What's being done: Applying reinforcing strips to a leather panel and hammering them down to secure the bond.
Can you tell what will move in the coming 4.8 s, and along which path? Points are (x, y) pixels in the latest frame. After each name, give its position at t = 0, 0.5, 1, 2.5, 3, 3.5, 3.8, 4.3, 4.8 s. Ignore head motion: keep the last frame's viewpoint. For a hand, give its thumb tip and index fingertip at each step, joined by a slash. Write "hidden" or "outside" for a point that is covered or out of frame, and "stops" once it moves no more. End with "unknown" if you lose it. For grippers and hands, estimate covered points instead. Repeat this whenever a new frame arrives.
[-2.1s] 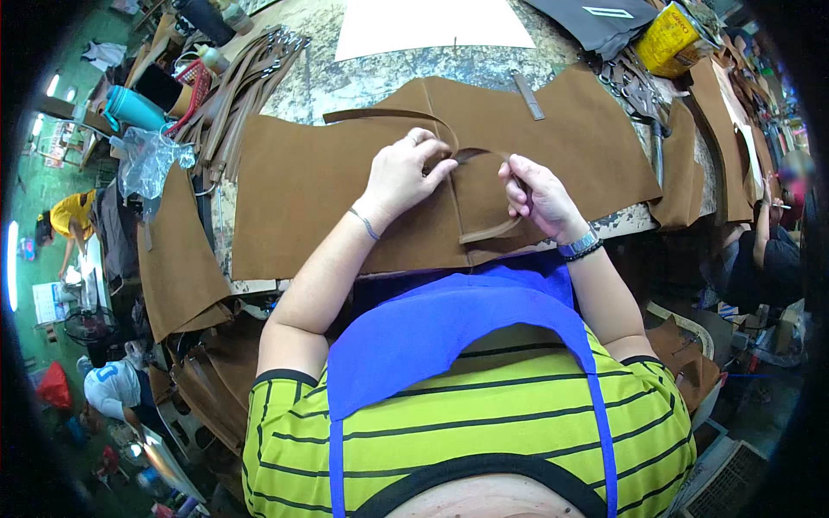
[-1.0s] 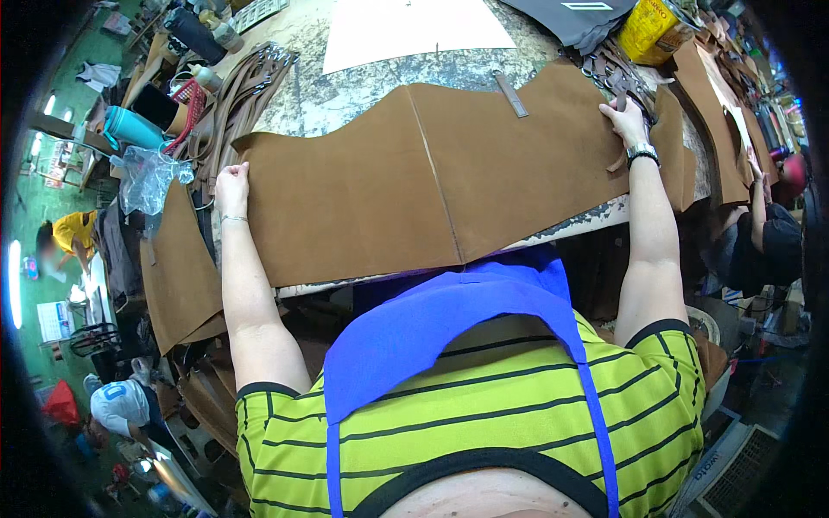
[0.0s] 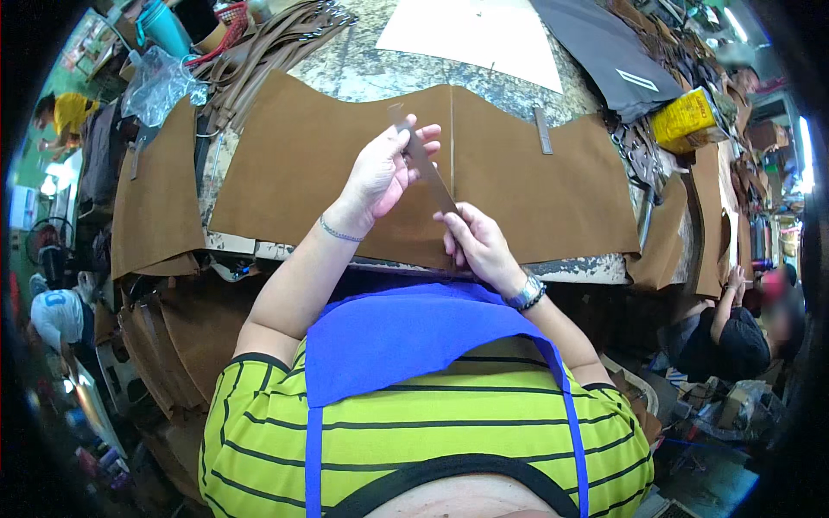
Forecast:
brown leather strip with metal ring: (442, 194) (425, 202) (439, 204) (451, 177) (451, 181) (449, 187) stops
left hand: (404, 126)/(417, 116) (420, 115)/(422, 94) (465, 148)/(470, 132) (450, 222)/(454, 194) (450, 227)/(455, 202) (448, 125)/(451, 97) stops
right hand: (450, 216)/(436, 220) (479, 198)/(463, 206) (495, 130)/(490, 115) (450, 85)/(453, 88) (449, 89)/(451, 91) (446, 89)/(449, 90) (461, 77)/(459, 82) (450, 88)/(451, 88) (464, 173)/(466, 157)

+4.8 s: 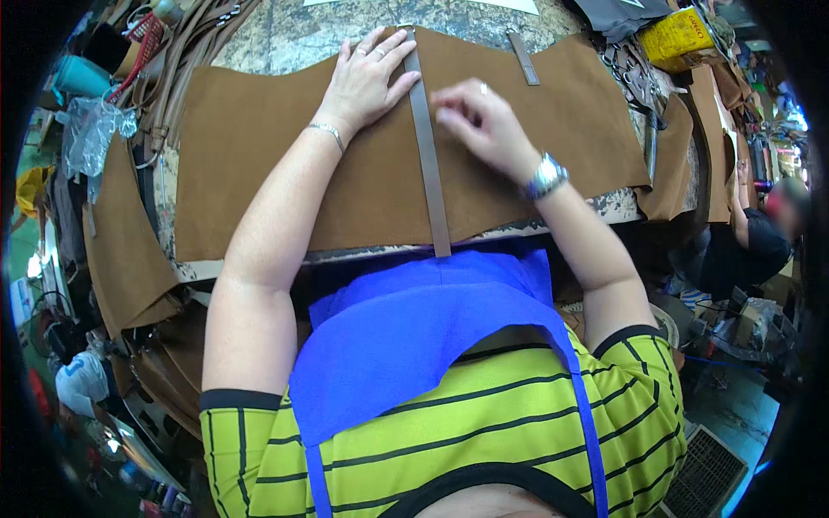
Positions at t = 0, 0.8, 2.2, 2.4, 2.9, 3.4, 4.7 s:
dark-handled hammer: (652, 142) (652, 142) (652, 142) (652, 142) (652, 142) (652, 142) (560, 68)
left hand: (415, 74)/(409, 41) (415, 64)/(407, 37) (414, 69)/(406, 37) (418, 68)/(409, 36) (416, 74)/(408, 38) (414, 74)/(407, 40) (441, 244)/(443, 227)
right hand: (441, 123)/(440, 104) (456, 250)/(454, 243) (499, 288)/(501, 287) (536, 296)/(541, 298) (408, 234)/(418, 165) unknown

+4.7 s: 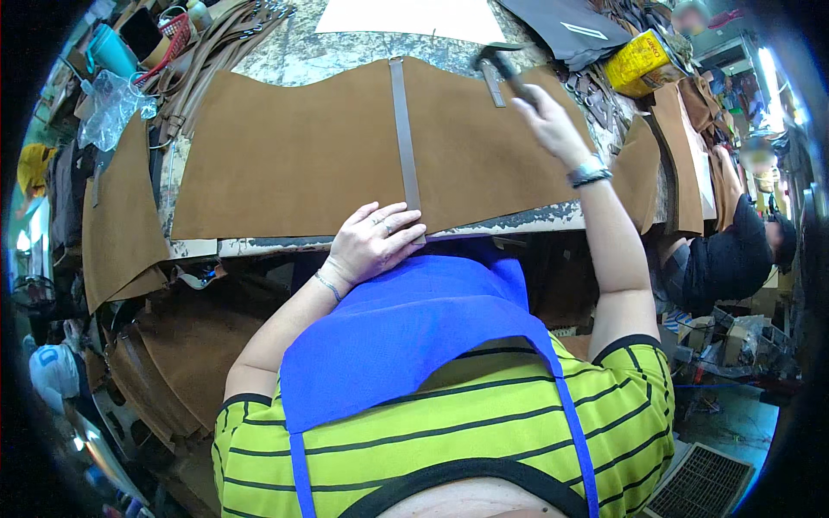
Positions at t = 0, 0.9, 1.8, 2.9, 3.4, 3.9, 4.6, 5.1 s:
large brown leather panel: (398, 150) (398, 150) (398, 150) (380, 147) (331, 182) (130, 391) hidden hidden
dark-handled hammer: (514, 80) (455, 193) (621, 140) (625, 157) stops
large brown leather panel: (637, 168) (637, 168) (637, 168) (637, 168) (637, 168) (637, 168) (637, 168) (632, 187)
left hand: (417, 242)/(419, 226) (416, 247)/(420, 240) (253, 172)/(229, 156) (225, 144)/(213, 140) (145, 212)/(132, 198) unknown
right hand: (516, 99)/(520, 88) (470, 221)/(480, 208) (619, 155)/(628, 149) (567, 128)/(588, 116) (588, 80)/(594, 81) (215, 295)/(203, 268) (481, 230)/(475, 221) (639, 213)/(644, 217)

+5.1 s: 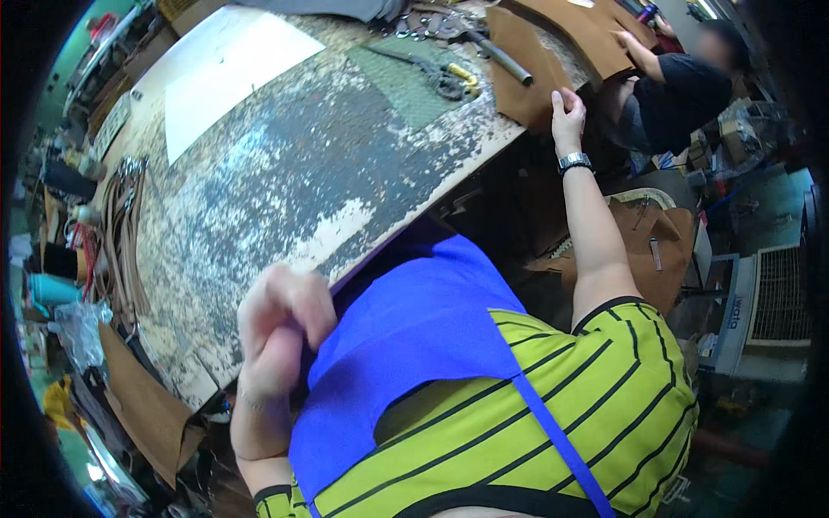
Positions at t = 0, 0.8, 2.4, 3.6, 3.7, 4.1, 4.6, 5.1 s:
large brown leather panel: (528, 75) (558, 31) (188, 194) (279, 230) (280, 220) stops
brown leather strip with metal ring: hidden hidden hidden hidden hidden hidden (94, 215) (307, 267)
left hand: (275, 324)/(299, 334) (281, 250)/(293, 262) (121, 335)/(117, 312) (177, 377)/(147, 368) (165, 366)/(142, 357) (128, 278)/(119, 271) (108, 241)/(106, 235) (292, 278)/(284, 258)
right hand: (553, 93)/(563, 93) outside outside (462, 75)/(464, 58) (420, 97)/(416, 74) (335, 184)/(326, 158) (330, 181)/(322, 164) (280, 232)/(274, 238)

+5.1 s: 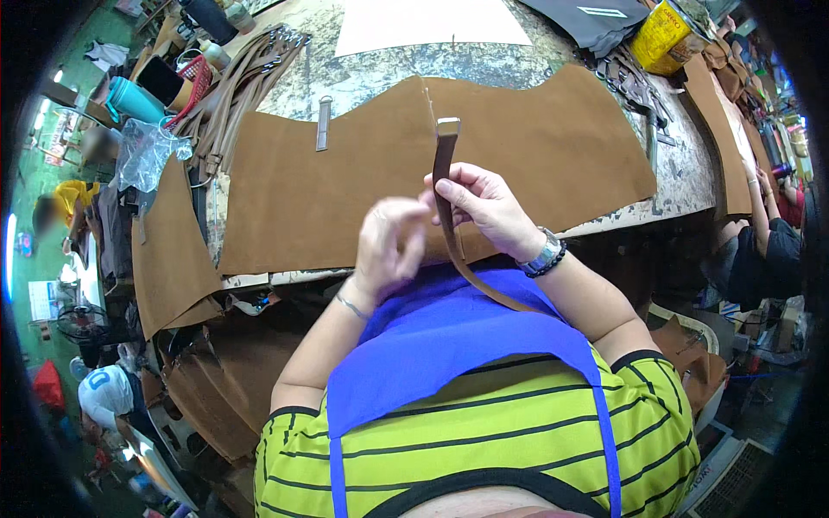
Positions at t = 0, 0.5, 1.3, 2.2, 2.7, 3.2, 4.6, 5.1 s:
brown leather strip with metal ring: (447, 227) (448, 213) (465, 172) (450, 180) (451, 184) (437, 188) (431, 182) (431, 182)
left hand: (422, 226)/(429, 206) (410, 143)/(424, 129) (464, 187)/(468, 173) (456, 213)/(448, 182) (441, 161)/(437, 133) (423, 107)/(418, 88) (235, 164)/(221, 172) (233, 164)/(219, 172)
right hand: (443, 182)/(429, 182) (431, 205)/(423, 204) (461, 60)/(458, 61) (424, 80)/(426, 79) (434, 71)/(430, 70) (431, 79)/(430, 71) (614, 105)/(622, 111) (609, 102)/(617, 107)

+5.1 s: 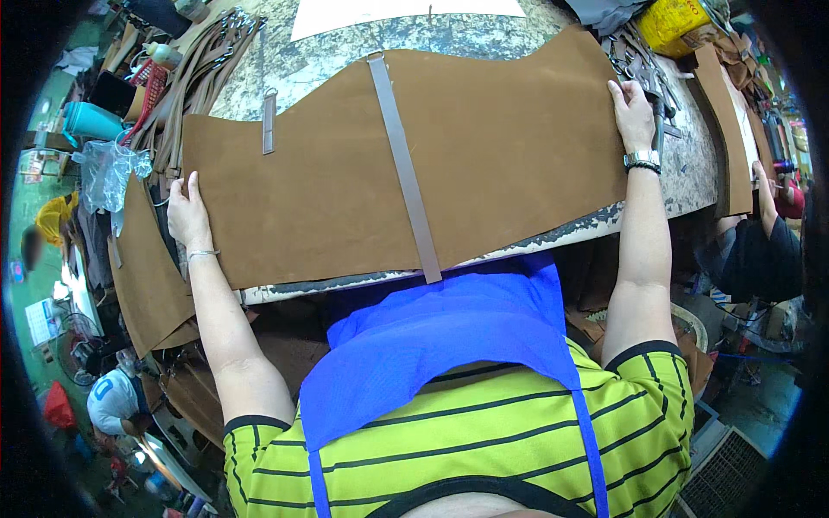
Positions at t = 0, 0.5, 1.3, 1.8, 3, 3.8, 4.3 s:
left hand: (194, 171)/(182, 180) (281, 104)/(268, 86) (394, 102)/(386, 82) (417, 154)/(411, 129) (414, 171)/(410, 147) (392, 93)/(390, 61) (389, 92)/(384, 65)
right hand: (612, 82)/(621, 87) (457, 121)/(464, 101) (411, 155)/(412, 138) (388, 52)/(395, 43) (381, 49)/(386, 48) (385, 44)/(384, 42) (452, 271)/(444, 256)

